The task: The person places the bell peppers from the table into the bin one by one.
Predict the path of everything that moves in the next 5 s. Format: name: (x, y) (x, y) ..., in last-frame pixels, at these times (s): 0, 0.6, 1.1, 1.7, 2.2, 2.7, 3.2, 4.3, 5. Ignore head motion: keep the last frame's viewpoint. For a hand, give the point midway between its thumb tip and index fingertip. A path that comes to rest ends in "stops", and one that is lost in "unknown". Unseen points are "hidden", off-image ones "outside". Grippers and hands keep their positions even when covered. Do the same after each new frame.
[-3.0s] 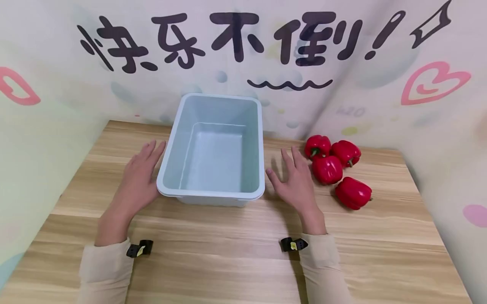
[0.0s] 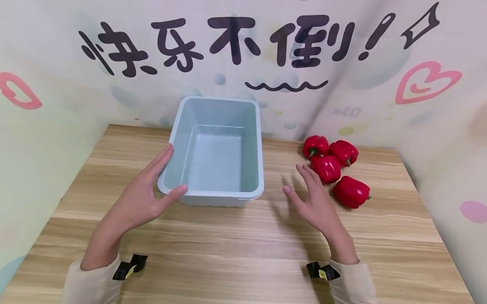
right hand: (289, 176) (298, 179) (307, 186) (325, 194) (336, 200) (339, 203) (340, 205) (353, 213) (372, 221)

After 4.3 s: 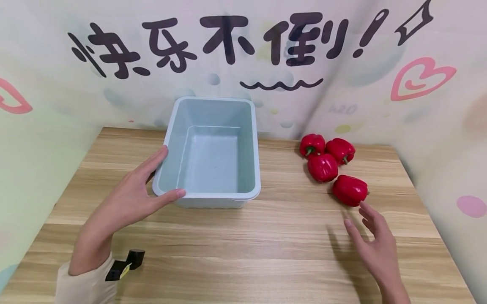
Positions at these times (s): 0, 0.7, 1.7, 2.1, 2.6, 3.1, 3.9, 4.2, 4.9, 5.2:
right hand: (351, 212) (370, 219) (356, 197) (353, 192) (351, 189) (350, 190) (346, 180) stops

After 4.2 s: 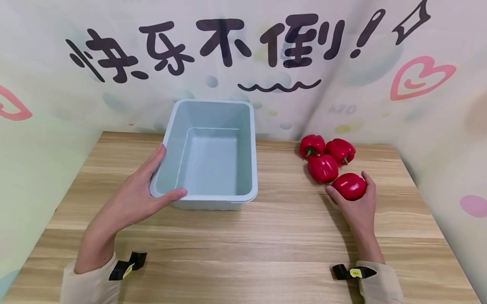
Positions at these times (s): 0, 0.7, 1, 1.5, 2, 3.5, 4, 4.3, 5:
red bell pepper: (349, 187) (349, 186) (349, 186) (351, 186) (353, 185) (352, 176) (343, 172) (333, 167) (320, 156)
right hand: (346, 178) (345, 177) (345, 177) (346, 178) (348, 176) (343, 167) (335, 163) (324, 159) (312, 150)

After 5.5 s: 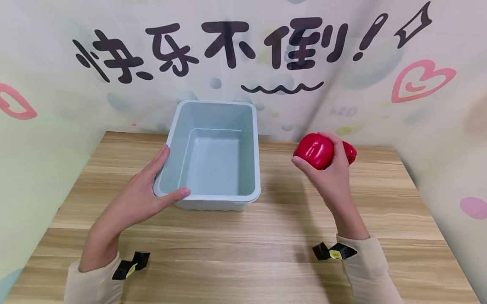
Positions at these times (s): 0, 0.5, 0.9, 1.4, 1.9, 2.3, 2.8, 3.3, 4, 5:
red bell pepper: (314, 152) (304, 147) (296, 144) (291, 139) (286, 136) (282, 136) (276, 140) (272, 150) (266, 161) (250, 168)
right hand: (306, 145) (295, 142) (288, 139) (282, 134) (277, 133) (273, 132) (267, 137) (262, 148) (252, 160) (237, 167)

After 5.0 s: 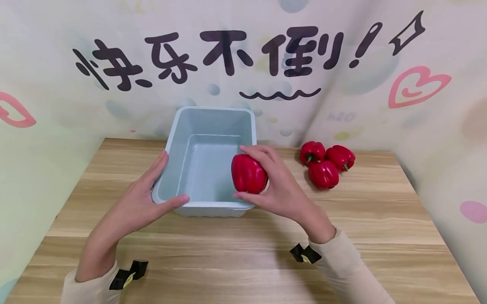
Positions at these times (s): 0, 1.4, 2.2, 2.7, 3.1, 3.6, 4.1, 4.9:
red bell pepper: (249, 174) (221, 154) stops
right hand: (236, 174) (263, 173) (280, 173) (307, 178) (331, 182) (335, 184) (329, 179) (324, 172)

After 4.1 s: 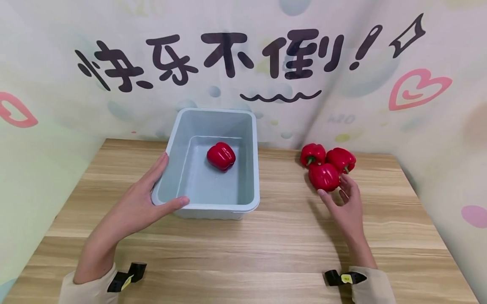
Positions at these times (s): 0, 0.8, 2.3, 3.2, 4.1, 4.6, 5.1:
right hand: (330, 181) (325, 174) (317, 167) (319, 168) (322, 169) (321, 166) (317, 163)

